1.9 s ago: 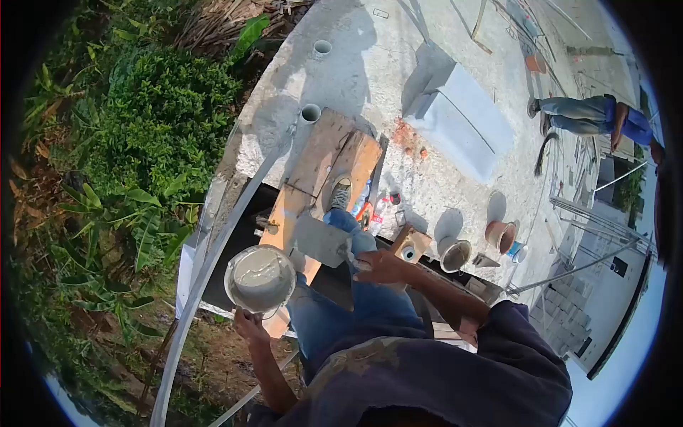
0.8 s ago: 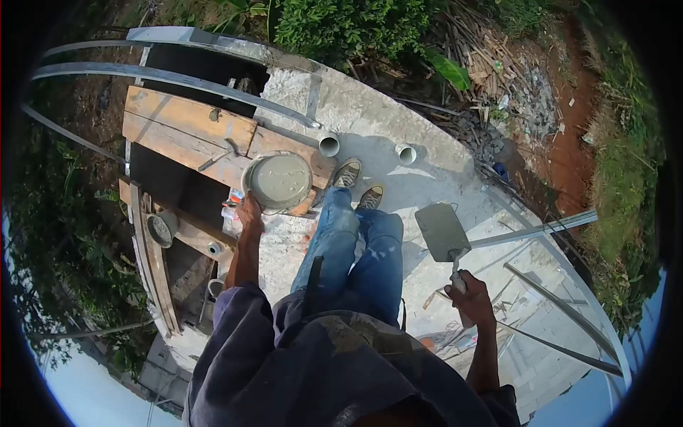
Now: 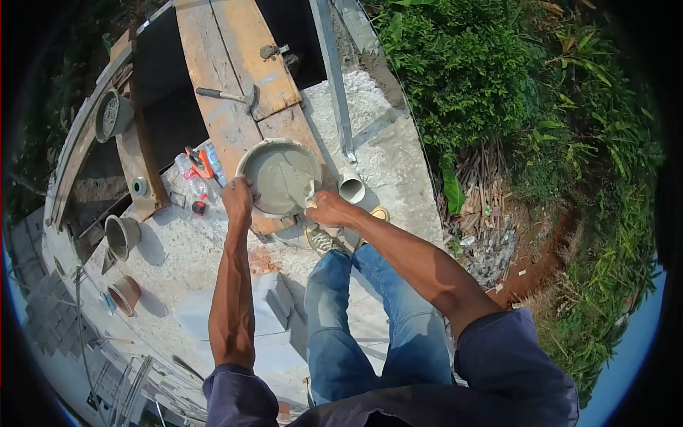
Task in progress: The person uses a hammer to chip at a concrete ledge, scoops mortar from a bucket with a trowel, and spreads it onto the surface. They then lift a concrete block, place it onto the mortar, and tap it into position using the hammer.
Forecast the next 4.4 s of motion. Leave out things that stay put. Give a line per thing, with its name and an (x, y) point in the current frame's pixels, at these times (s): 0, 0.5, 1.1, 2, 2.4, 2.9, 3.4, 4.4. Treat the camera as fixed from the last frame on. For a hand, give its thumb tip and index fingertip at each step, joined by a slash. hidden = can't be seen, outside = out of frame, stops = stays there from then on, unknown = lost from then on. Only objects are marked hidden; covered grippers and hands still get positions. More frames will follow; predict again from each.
claw hammer: (229, 97) (236, 97) (236, 99) (431, 75) (431, 65) (418, 69) (407, 91) (442, 119)
left hand: (240, 175)/(250, 183) (248, 107)/(240, 92) (217, 82)/(217, 75) (159, 205)/(154, 199) (178, 223)/(171, 216) (179, 223)/(173, 220) (186, 221)/(180, 218) (207, 211)/(205, 199)
right hand: (309, 210)/(321, 207) (367, 166)/(367, 161) (337, 122)/(339, 106) (430, 82)/(428, 79) (426, 75)/(426, 69) (418, 87)/(419, 81) (410, 105)/(409, 97) (428, 137)/(432, 130)

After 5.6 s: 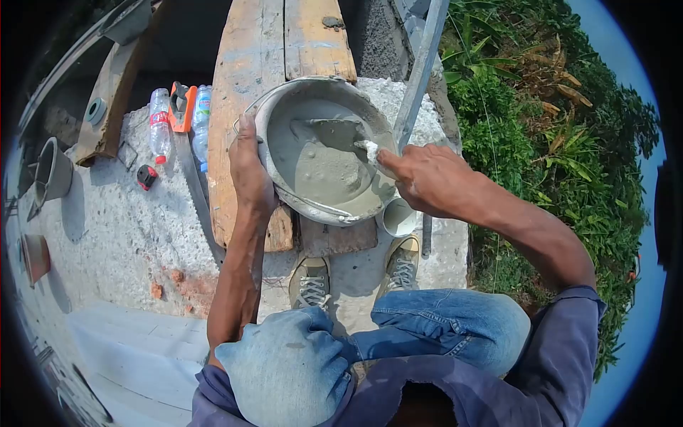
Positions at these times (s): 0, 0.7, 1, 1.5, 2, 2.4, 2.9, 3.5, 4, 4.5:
mortar bucket: (326, 152) (302, 151) (305, 152) (304, 155) (303, 153) (307, 150) (291, 151) (324, 150) (329, 147) (310, 147)
wooden-handled trowel: (363, 145) (412, 188) (465, 164) (460, 103) (468, 159) (470, 168) (476, 175) (460, 164) (430, 181) (421, 175)
left hand: (239, 119)/(271, 107) (218, 128)/(253, 114) (217, 129)/(250, 111) (217, 130)/(246, 115) (216, 133)/(246, 116) (229, 131)/(259, 116) (210, 134)/(233, 121) (242, 118)/(272, 103) (410, 358)/(405, 348) (248, 167)/(247, 159)
right hand: (409, 175)/(391, 155) (463, 222)/(440, 210) (478, 179)/(469, 175) (457, 122)/(463, 116) (461, 182)/(470, 169) (462, 193)/(474, 179) (464, 200)/(474, 188) (487, 208)/(482, 188) (460, 207)/(458, 188) (460, 176)/(456, 201)

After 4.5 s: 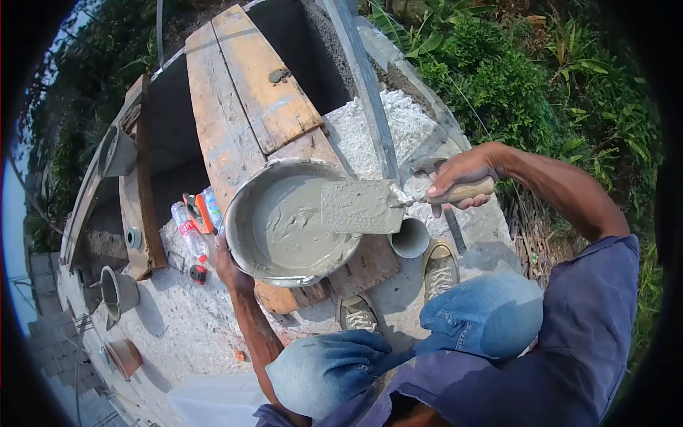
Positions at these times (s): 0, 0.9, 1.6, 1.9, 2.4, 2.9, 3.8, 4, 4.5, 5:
mortar bucket: (292, 222) (281, 273) (157, 390) (97, 224) (176, 18) (228, 23) (307, 218) stops
wooden-handled trowel: (397, 203) (589, 405) (565, 403) (562, 391) (423, 386) (94, 207) (265, 260) (298, 249) (211, 148) (331, 26)
left hand: (244, 270)/(242, 262) (172, 289)/(204, 330) unknown

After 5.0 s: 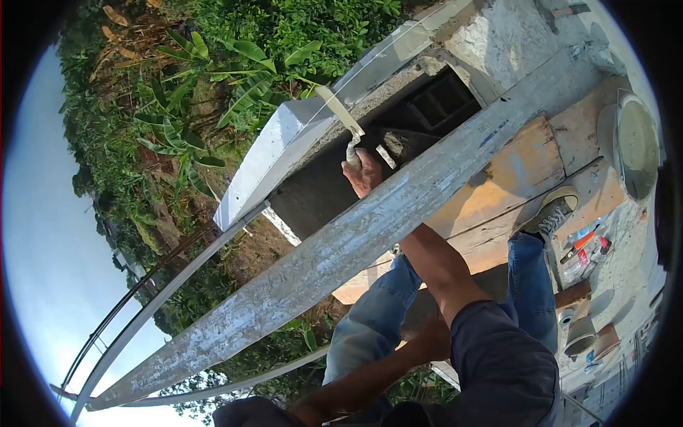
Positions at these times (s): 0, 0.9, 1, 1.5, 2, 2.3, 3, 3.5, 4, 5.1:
wooden-handled trowel: (350, 128) (380, 140) (381, 133) (389, 170) (652, 210) (639, 180) stops
left hand: (462, 343)/(455, 329) (462, 345)/(457, 337) (463, 345)/(458, 335) (474, 339)/(470, 327) (470, 321)/(467, 310) (449, 303)/(445, 287) (530, 328)/(520, 309) unknown
right hand: (350, 164)/(355, 158) (378, 169)/(375, 165) (382, 148)/(370, 156) (422, 184)/(412, 199) unknown

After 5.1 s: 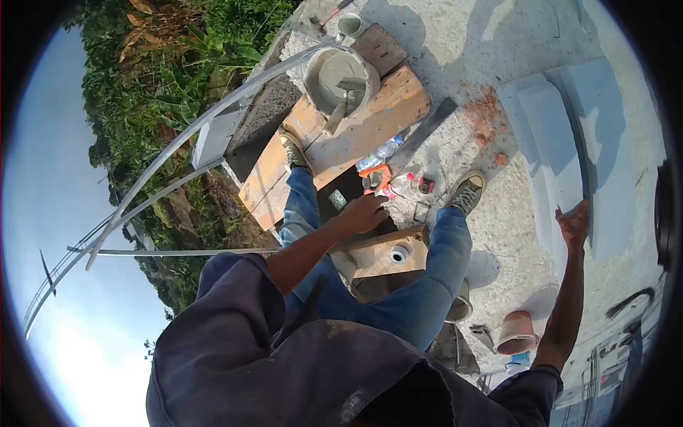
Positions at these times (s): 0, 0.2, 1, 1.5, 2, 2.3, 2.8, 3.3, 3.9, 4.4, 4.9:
white concrete block: (550, 144) (549, 151) (228, 149) (183, 84) (218, 66) (231, 72) (237, 81) (244, 82) (244, 84) (242, 77) (252, 63)
left hand: (388, 213)/(386, 197) (299, 225)/(293, 213) (225, 203)/(224, 193) (207, 203)/(211, 197) (223, 214)/(225, 210) (231, 215)/(234, 211) (233, 212)/(237, 210) (224, 207)/(231, 205) (219, 203)/(220, 196) (206, 99)/(208, 97) (210, 99)/(212, 98)
right hand: (560, 212)/(584, 195) (553, 216)/(575, 201) (183, 238)/(171, 191) (151, 106)/(144, 88) (198, 65)/(191, 58) (213, 67)/(207, 62) (224, 76)/(217, 70) (231, 76)/(225, 71) (232, 76)/(225, 70) (237, 75)/(228, 69) (228, 125)/(236, 120)

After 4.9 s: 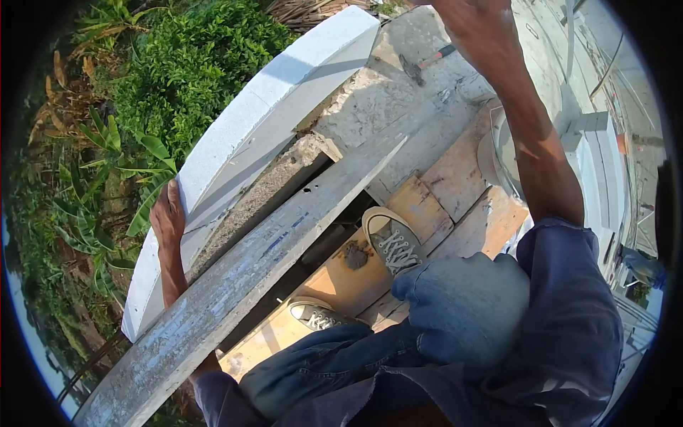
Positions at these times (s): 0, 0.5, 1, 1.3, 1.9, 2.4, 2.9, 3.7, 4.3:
claw hammer: (430, 61) (430, 61) (430, 61) (430, 61) (431, 63) (483, 57) (524, 205) (336, 113) (341, 125)
white concrete block: (267, 112) (273, 99) (271, 104) (277, 99) (277, 100) (255, 123) (276, 99) (277, 98) (262, 111)
left hand: (171, 183)/(170, 185) (182, 201)/(166, 184) (172, 190)/(170, 193) (171, 182)/(175, 191) (173, 187)/(172, 187) (170, 189)/(171, 191) (164, 219)/(154, 207) (174, 197)/(166, 180) (174, 184)/(175, 185)
right hand: (459, 254)/(450, 235) (461, 193)/(457, 176) (417, 72)/(419, 68) (432, 61)/(432, 51) (437, 63)/(439, 59) (476, 64)/(480, 69) (531, 241)/(537, 227) (335, 119)/(329, 120) (336, 130)/(333, 131)

